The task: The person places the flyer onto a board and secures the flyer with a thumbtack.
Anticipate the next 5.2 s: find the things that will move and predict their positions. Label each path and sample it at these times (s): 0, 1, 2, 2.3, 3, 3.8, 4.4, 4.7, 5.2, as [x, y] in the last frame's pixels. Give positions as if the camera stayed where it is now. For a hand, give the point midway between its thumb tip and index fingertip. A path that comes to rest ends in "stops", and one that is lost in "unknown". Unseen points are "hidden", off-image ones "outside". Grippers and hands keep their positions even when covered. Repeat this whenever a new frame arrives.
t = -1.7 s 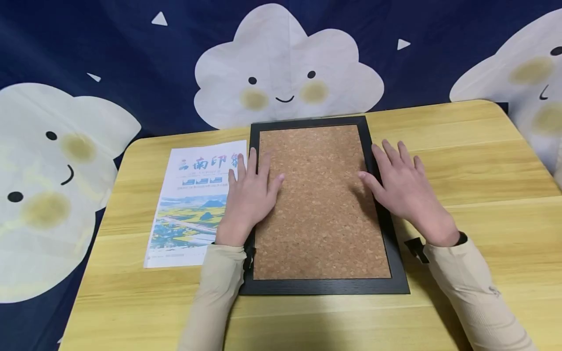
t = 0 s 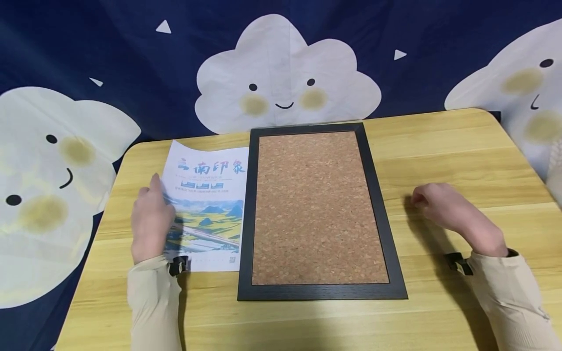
printed landscape flyer: [204, 208] [170, 165] [258, 159] [274, 163] [297, 187] [308, 198] stops
small thumbtack: hidden hidden hidden hidden hidden hidden [373, 161] [357, 152] [337, 146]
left hand: [155, 191] [97, 160] [192, 159] [214, 162] [246, 173] [266, 190] [263, 194] [263, 194] [272, 199]
right hand: [418, 206] [415, 198] [418, 200] [418, 200] [401, 188] [396, 181] [374, 160] [359, 150] [337, 145]

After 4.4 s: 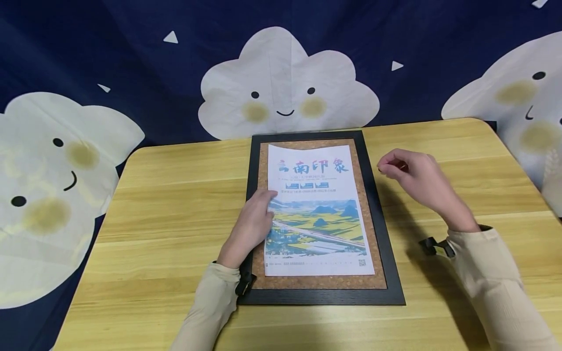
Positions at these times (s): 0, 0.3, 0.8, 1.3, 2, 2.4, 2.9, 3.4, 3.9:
small thumbtack: [379, 168] [364, 159] [344, 155] [332, 154] [322, 155] [320, 156] stops
left hand: [272, 201] [272, 201] [281, 206] [287, 218] [288, 219] unknown
right hand: [380, 167] [366, 158] [343, 154] [333, 154] [323, 153] stops

